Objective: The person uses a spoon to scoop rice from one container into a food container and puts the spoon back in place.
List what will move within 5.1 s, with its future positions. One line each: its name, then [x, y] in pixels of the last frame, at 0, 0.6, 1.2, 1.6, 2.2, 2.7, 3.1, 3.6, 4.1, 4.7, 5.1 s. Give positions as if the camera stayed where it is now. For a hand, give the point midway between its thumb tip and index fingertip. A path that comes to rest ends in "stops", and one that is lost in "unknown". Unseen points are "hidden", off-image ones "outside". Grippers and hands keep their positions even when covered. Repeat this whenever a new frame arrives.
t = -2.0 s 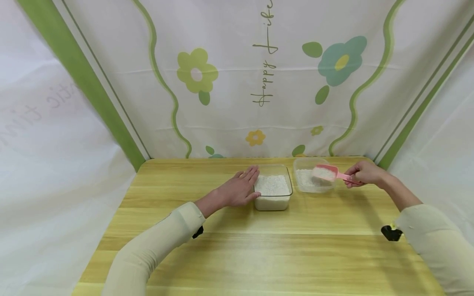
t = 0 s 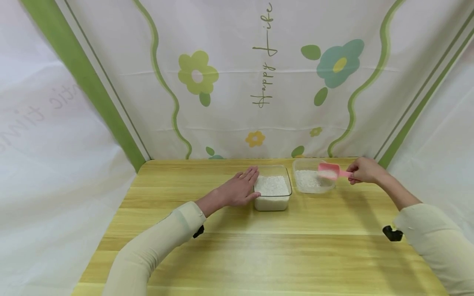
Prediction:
pink plastic scoop: [333, 171] [333, 168] [326, 163] [322, 160] [296, 168] [287, 172] [282, 172] [276, 177] [276, 178] [280, 180] [282, 182]
right hand: [352, 176] [351, 173] [347, 168] [340, 164] [316, 171] [309, 173] [298, 170] [281, 170] [279, 173] [292, 182] [297, 185]

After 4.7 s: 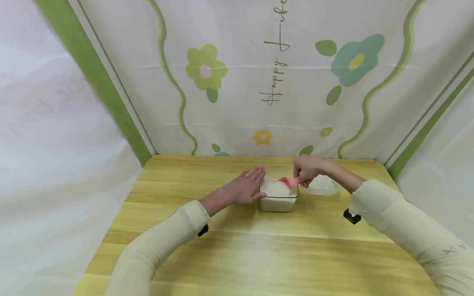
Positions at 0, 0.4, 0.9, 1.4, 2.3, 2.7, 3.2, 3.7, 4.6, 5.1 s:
pink plastic scoop: [288, 182] [289, 183] [291, 182] [293, 179] [311, 176] [327, 175] [342, 177] [343, 181] [336, 180] [336, 179]
right hand: [300, 184] [306, 187] [308, 186] [309, 185] [327, 185] [346, 185] [360, 187] [359, 191] [354, 188] [356, 186]

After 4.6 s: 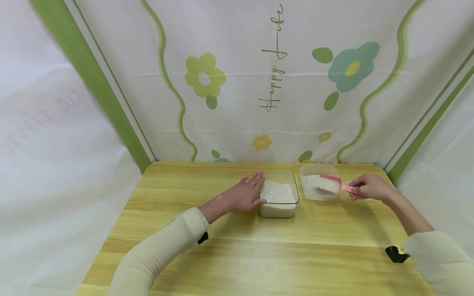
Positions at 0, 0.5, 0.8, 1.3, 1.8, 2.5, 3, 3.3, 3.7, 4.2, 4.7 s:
pink plastic scoop: [335, 184] [336, 184] [337, 183] [338, 183] [338, 182] [337, 182] [338, 182] [338, 183] [337, 183] [338, 180] [335, 169]
right hand: [354, 192] [355, 190] [357, 190] [357, 190] [357, 189] [358, 190] [358, 190] [358, 191] [357, 189] [359, 186] [358, 177]

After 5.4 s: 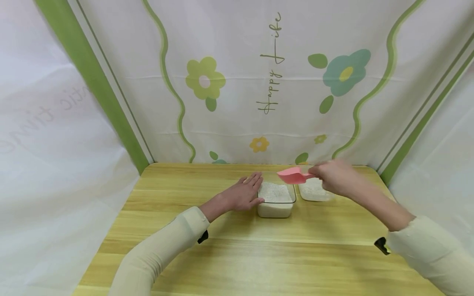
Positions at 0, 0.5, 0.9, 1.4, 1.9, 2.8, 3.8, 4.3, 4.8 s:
pink plastic scoop: [295, 176] [272, 178] [271, 185] [282, 189] [288, 193] [287, 193] [289, 187] [295, 185] [308, 185]
right hand: [320, 178] [284, 179] [279, 186] [293, 185] [298, 194] [303, 198] [308, 194] [314, 193] [328, 193]

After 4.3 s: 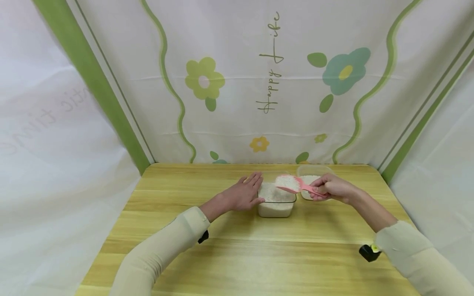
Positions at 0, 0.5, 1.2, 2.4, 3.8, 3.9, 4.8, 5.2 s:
pink plastic scoop: [295, 184] [308, 184] [324, 180] [332, 180] stops
right hand: [314, 193] [328, 192] [342, 189] [349, 188] stops

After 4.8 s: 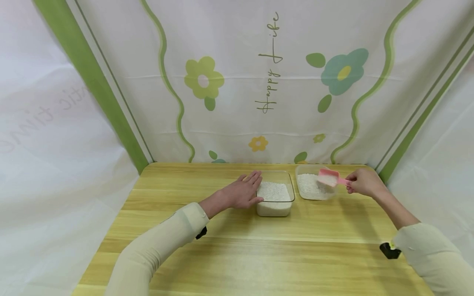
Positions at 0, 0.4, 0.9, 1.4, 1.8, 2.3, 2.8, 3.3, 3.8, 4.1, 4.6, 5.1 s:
pink plastic scoop: [333, 178] [332, 177] [332, 176] [333, 173] [328, 170] [298, 175] [273, 178] [271, 184] [279, 189] stops
right hand: [349, 185] [349, 185] [351, 184] [352, 182] [346, 176] [321, 177] [288, 177] [281, 181] [290, 187] [292, 189] [297, 193] [298, 193]

